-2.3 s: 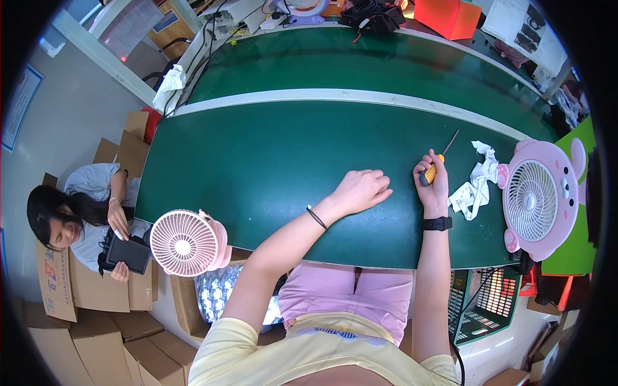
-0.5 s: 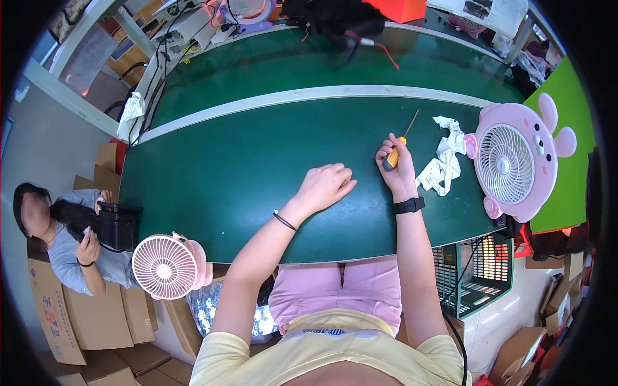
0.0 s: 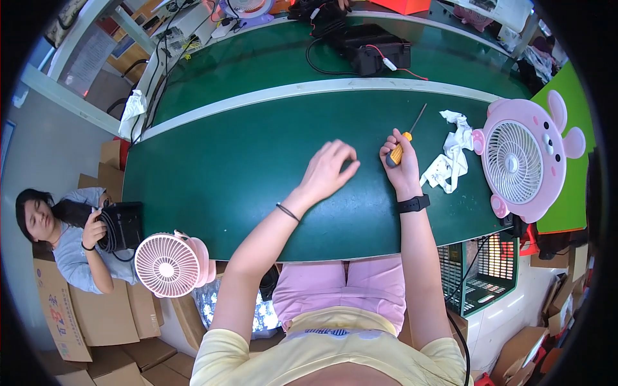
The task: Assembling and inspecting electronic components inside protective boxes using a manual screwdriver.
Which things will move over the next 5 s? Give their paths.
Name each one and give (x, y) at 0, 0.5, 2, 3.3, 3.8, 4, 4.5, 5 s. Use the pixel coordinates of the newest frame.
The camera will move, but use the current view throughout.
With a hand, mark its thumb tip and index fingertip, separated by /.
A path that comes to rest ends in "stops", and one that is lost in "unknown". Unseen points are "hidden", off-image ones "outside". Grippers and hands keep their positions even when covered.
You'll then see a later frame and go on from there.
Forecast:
orange-handled screwdriver: (404, 141) (398, 133) (372, 140) (360, 142) (371, 143) (374, 144) (378, 142) (388, 141)
black hinged box with cable: (372, 50) (372, 50) (316, 184) (316, 180) (314, 186) (315, 186) (318, 192) (326, 184)
red wire with white fuse holder: (389, 64) (389, 64) (334, 251) (283, 224) (301, 218) (309, 217) (317, 223) (322, 221)
left hand: (355, 163)/(350, 157) (355, 95)/(350, 70) (294, 258)/(313, 249) (285, 233)/(285, 223) (285, 230)/(294, 208) (302, 227)/(304, 205) (332, 238)/(374, 210) (335, 238)/(372, 214)
right hand: (398, 131)/(395, 130) (382, 128)/(382, 127) (358, 153)/(352, 134) (348, 153)/(351, 132) (352, 168)/(360, 135) (353, 170)/(362, 139) (359, 171)/(366, 137) (365, 167)/(377, 134)

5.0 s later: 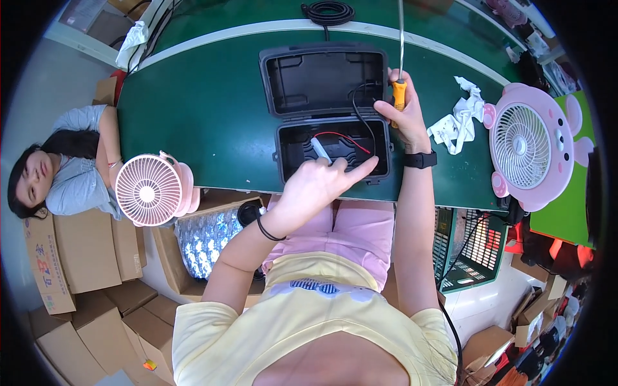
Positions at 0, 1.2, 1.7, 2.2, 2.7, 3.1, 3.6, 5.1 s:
orange-handled screwdriver: (400, 85) (422, 90) (416, 95) (414, 95) (423, 124) (396, 117) (396, 86) (381, 175)
black hinged box with cable: (328, 116) (335, 118) (335, 111) (336, 108) (338, 100) (334, 104) (335, 98) (329, 77)
left hand: (330, 174)/(373, 154) (309, 161)/(304, 138) (310, 141)/(283, 121) (309, 128)/(296, 108) (305, 102)/(297, 90) (297, 96)/(288, 102) (300, 92)/(268, 67) (297, 73)/(268, 61)
right hand: (372, 105)/(389, 76) (400, 91)/(413, 77) (387, 100)/(407, 85) (386, 101)/(403, 84) (391, 117)/(415, 110) (371, 127)/(392, 109) (376, 86)/(394, 79) (381, 183)/(385, 161)

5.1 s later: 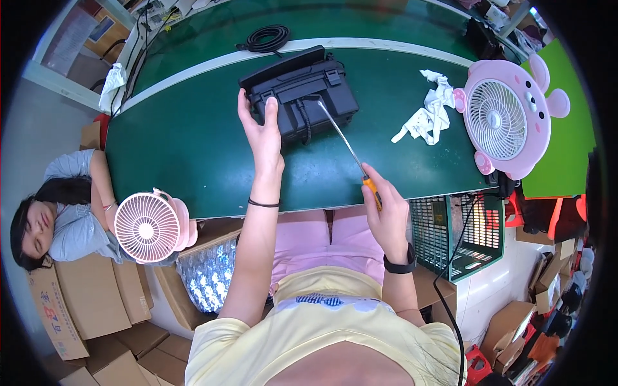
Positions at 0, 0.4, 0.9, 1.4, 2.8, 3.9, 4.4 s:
orange-handled screwdriver: (367, 179) (359, 171) (358, 167) (356, 167) (332, 184) (383, 153) (383, 153)
white cloth rag: (430, 111) (430, 111) (430, 111) (430, 111) (430, 111) (436, 109) (383, 125)
right hand: (367, 187)/(366, 165) (360, 178)/(357, 156) (360, 178)/(357, 159) (358, 179)/(354, 158) (328, 194)/(329, 168) (403, 127)/(406, 122) (318, 102)/(323, 95)

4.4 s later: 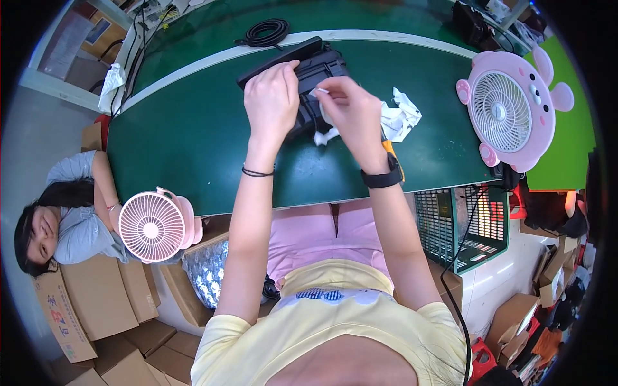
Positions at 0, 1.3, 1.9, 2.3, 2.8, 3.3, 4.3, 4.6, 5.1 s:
black hinged box with cable: (299, 89) (306, 93) (305, 94) (305, 93) (310, 97) (300, 105) (290, 104) (294, 110) (302, 122)
white cloth rag: (388, 118) (384, 115) (382, 116) (381, 110) (389, 116) (448, 113) (405, 83) (413, 94) (413, 94)
left hand: (289, 68)/(296, 67) (289, 73)/(297, 69) (295, 81)/(302, 72) (297, 83)/(302, 73) (299, 89)/(306, 77) (265, 94)/(285, 84) (241, 109)/(262, 95) (257, 110)/(275, 96) (280, 120)/(285, 110)
right hand: (320, 95)/(325, 88) (330, 127)/(320, 111) (322, 114)/(323, 105) (323, 116)/(320, 109) (333, 129)/(330, 126) (516, 96)/(520, 91) (425, 92)/(432, 89) (420, 82)/(417, 72) (362, 89)/(371, 72)

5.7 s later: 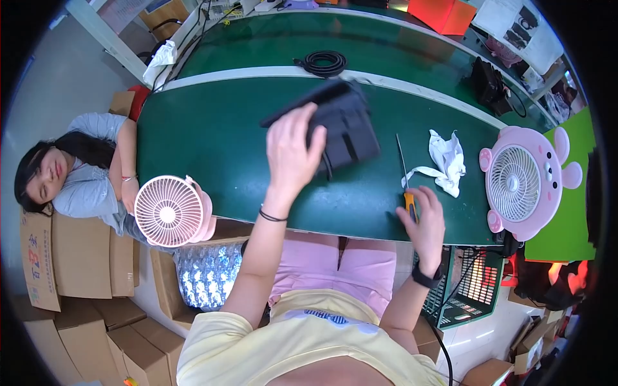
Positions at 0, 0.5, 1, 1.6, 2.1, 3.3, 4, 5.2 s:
orange-handled screwdriver: (408, 194) (393, 166) (387, 125) (399, 123) (445, 131) (426, 133) (424, 134) (421, 133)
black hinged box with cable: (328, 125) (272, 121) (243, 107) (191, 108) stops
left hand: (320, 130)/(309, 109) (368, 153)/(374, 131) (312, 111)/(309, 95) (281, 103)/(273, 84) (360, 143)/(366, 134) stops
right hand: (403, 209)/(412, 191) (394, 184)/(393, 169) (387, 137)/(383, 127) (396, 134)/(397, 124) (437, 133)/(442, 126) (421, 129)/(410, 128) (417, 130)/(408, 132) (412, 129)/(405, 132)

